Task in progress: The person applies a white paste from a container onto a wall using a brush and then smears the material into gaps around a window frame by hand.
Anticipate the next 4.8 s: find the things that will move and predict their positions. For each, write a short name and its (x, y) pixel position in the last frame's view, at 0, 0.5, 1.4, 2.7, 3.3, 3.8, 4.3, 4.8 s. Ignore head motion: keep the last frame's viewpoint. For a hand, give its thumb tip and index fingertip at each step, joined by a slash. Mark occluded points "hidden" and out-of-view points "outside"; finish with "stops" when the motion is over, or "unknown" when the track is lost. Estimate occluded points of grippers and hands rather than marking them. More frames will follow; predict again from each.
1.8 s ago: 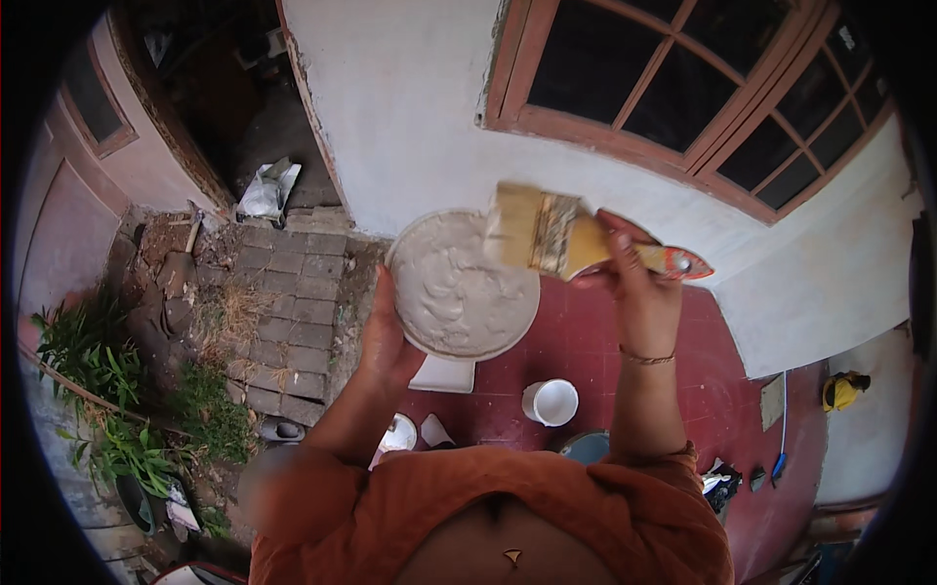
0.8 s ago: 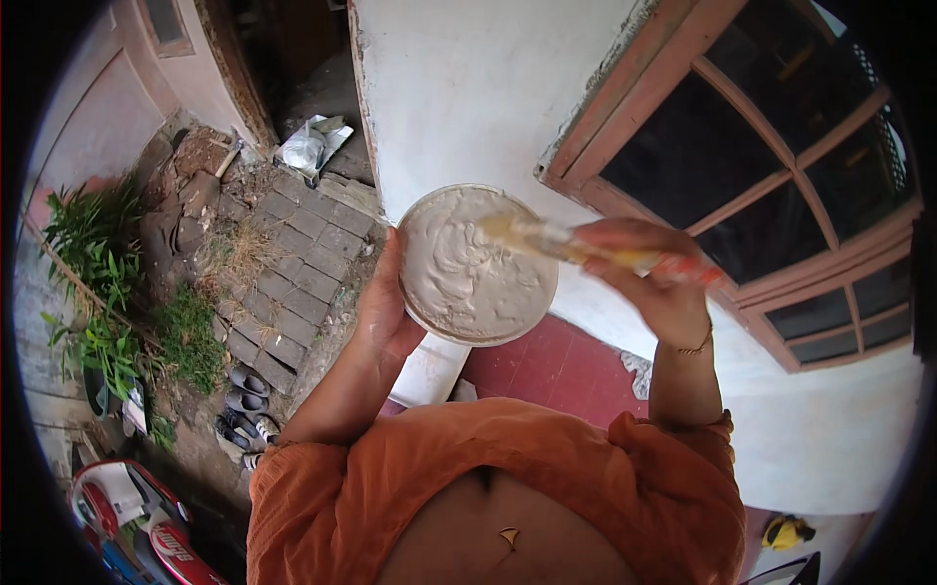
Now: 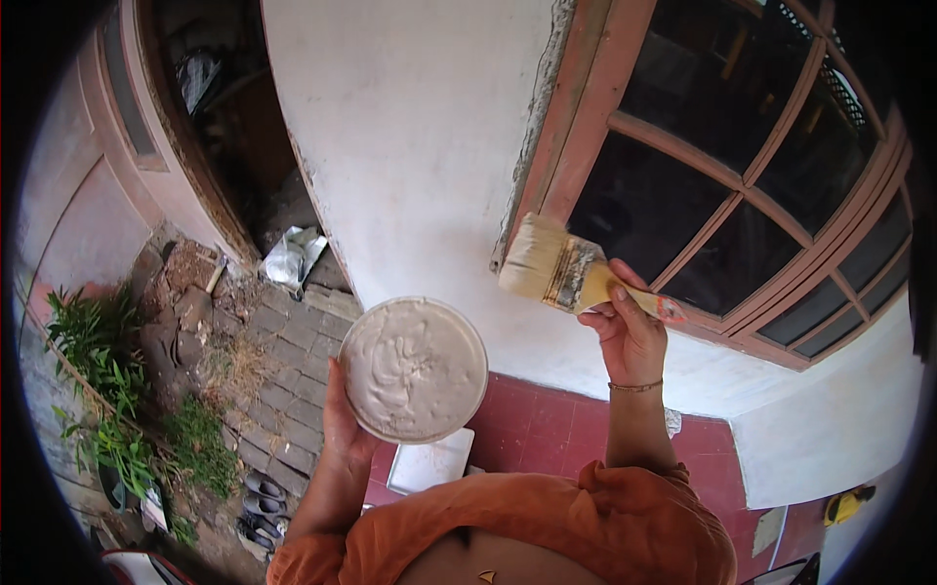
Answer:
round container of white paste: (413, 370) (385, 367) hidden hidden (372, 373) (369, 373) (371, 375) (360, 380)
paintbrush with yellow and red handle: (589, 281) (577, 173) (551, 180) (550, 170) (541, 200) (543, 199) (554, 197) (611, 64)
left hand: (330, 353)/(375, 334) (308, 361)/(346, 337) unknown
right hand: (621, 286)/(612, 261) (577, 191)/(589, 172) (549, 187)/(555, 172) (542, 178)/(551, 162) (535, 211)/(544, 190) (537, 206)/(546, 187) (549, 204)/(557, 186) (606, 72)/(617, 54)

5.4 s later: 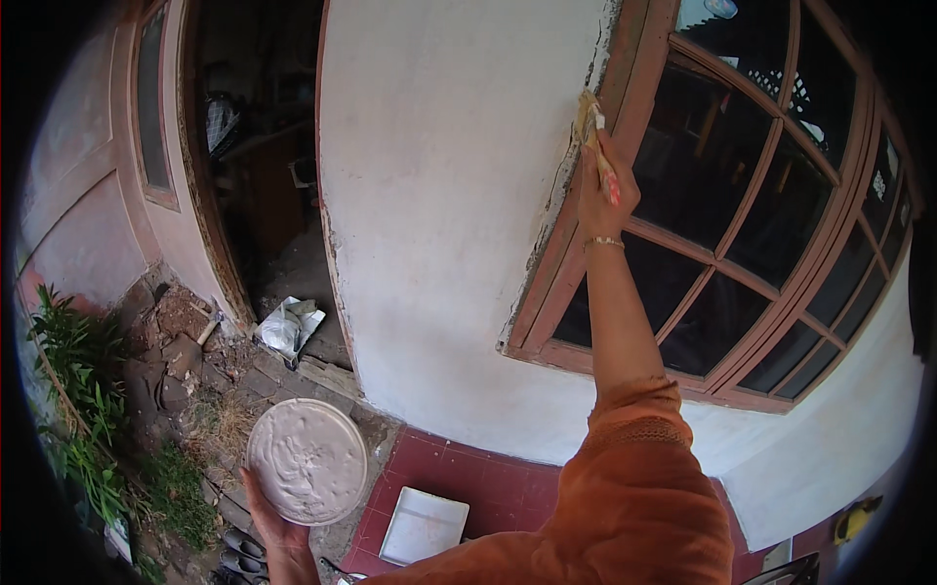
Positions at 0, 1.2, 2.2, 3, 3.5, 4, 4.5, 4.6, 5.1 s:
round container of white paste: (307, 462) (389, 456) (378, 470) (409, 434) (430, 399) (405, 400) (378, 400) stops
paintbrush with yellow and red handle: (597, 143) (462, 435) (465, 402) (438, 374) (529, 335) (617, 266) (605, 247) (605, 240) (607, 205)
left hand: (241, 462)/(269, 441) (313, 438)/(360, 423) (302, 452)/(349, 435) (340, 421)/(376, 408) (353, 397)/(391, 380) (333, 399)/(363, 377) (312, 404)/(339, 381) stops
right hand: (590, 146)/(600, 132) (449, 420)/(457, 411) (492, 358)/(482, 367) (426, 355)/(444, 360) (559, 310)/(532, 309) (635, 273)/(636, 254) (620, 235)/(620, 232) (622, 225)/(621, 224) (607, 199)/(611, 193)

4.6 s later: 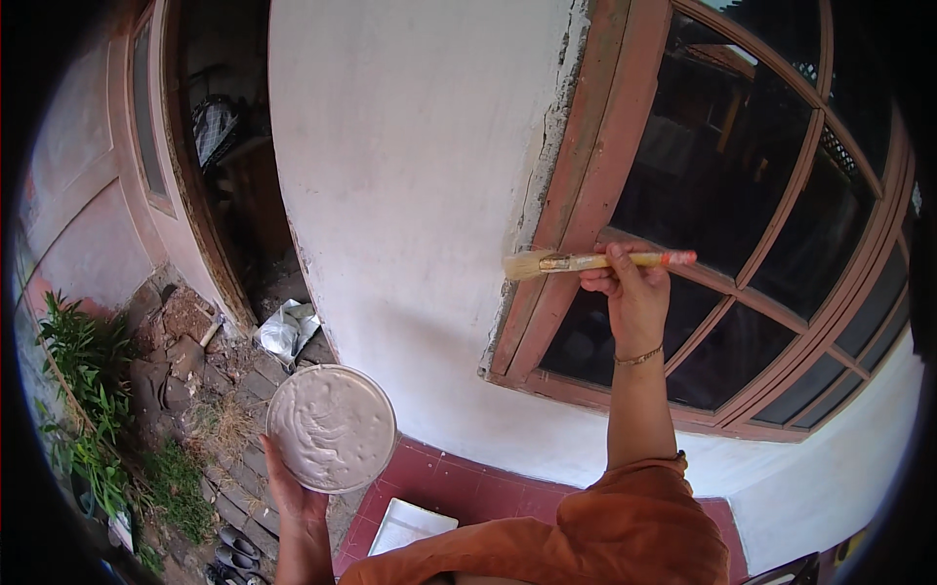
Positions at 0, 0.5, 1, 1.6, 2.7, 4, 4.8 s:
paintbrush with yellow and red handle: (593, 262) (591, 220) (569, 195) (570, 207) (612, 77) (562, 254) (571, 205)
right hand: (615, 244)/(615, 242) (591, 211)/(597, 202) (560, 195)/(566, 187) (560, 203)/(564, 197) (605, 61)/(610, 60) (558, 281)/(555, 264) (572, 232)/(565, 219)

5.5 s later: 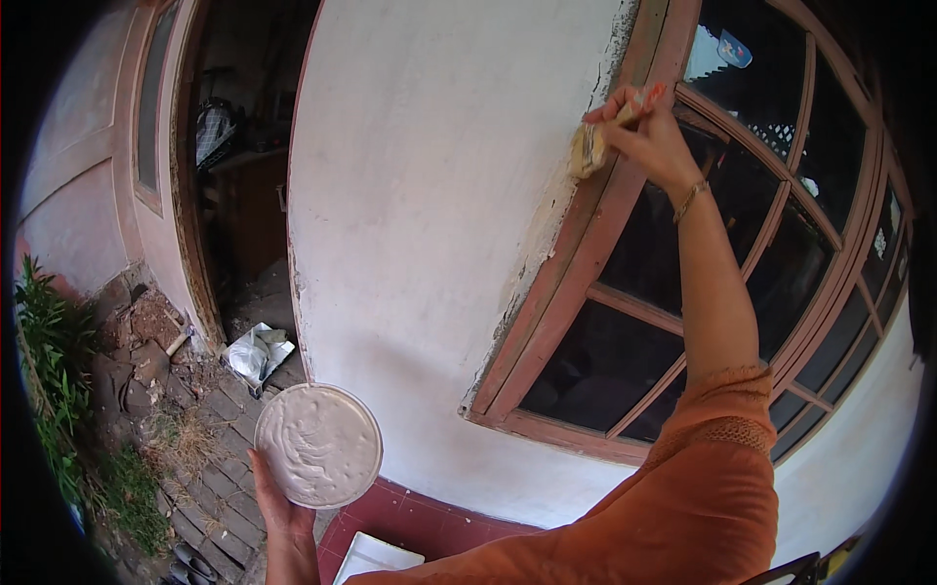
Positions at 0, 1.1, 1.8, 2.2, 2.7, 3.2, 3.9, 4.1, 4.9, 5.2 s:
round container of white paste: hidden (314, 444) (312, 457) (314, 461) (289, 479) (289, 475) (293, 474) (297, 473) (310, 471) (361, 471)
paintbrush with yellow and red handle: (611, 132) (594, 144) (580, 204) (629, 343) (487, 366) (509, 303) (521, 296) (502, 328) (527, 380) (446, 416)
right hand: (612, 125)/(610, 116) (593, 161)/(593, 150) (569, 217)/(564, 202) (651, 350)/(658, 336) (487, 367)/(486, 360) (506, 307)/(505, 301) (516, 307)/(516, 299) (503, 326)/(503, 320) (556, 374)/(552, 360) (450, 410)/(443, 391)

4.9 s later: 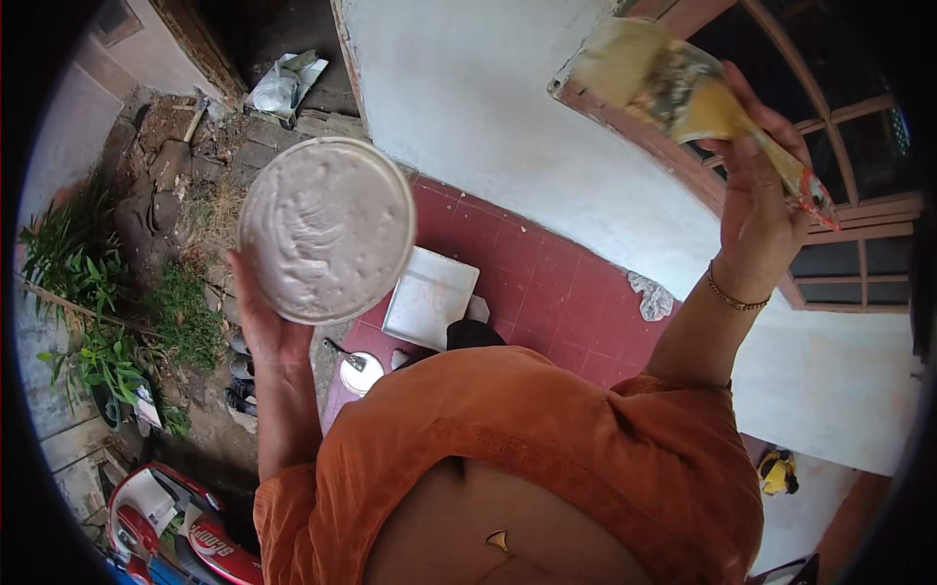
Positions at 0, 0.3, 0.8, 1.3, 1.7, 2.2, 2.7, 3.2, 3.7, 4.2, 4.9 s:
round container of white paste: (326, 231) (396, 221) (420, 216) (435, 209) (458, 188) (450, 172) (442, 177) (433, 180) (426, 184) (415, 196) (406, 203)
paintbrush with yellow and red handle: (703, 114) (560, 140) (513, 164) (559, 149) (599, 138) (721, 90) (664, 56) (655, 51) (641, 63) (656, 70) (658, 47)
left hand: (228, 245)/(268, 211) (289, 208)/(347, 179) (320, 200)/(379, 177) (329, 193)/(389, 171) (343, 164)/(411, 145) (339, 157)/(400, 134) unknown
right hand: (755, 130)/(755, 103) (571, 129)/(561, 87) (507, 146)/(505, 135) (599, 122)/(593, 109) (650, 144)/(644, 125) (743, 123)/(755, 116) (662, 76)/(668, 63) (650, 66)/(653, 57) (628, 78)/(633, 69) (635, 84)/(639, 76) (637, 65)/(643, 57)

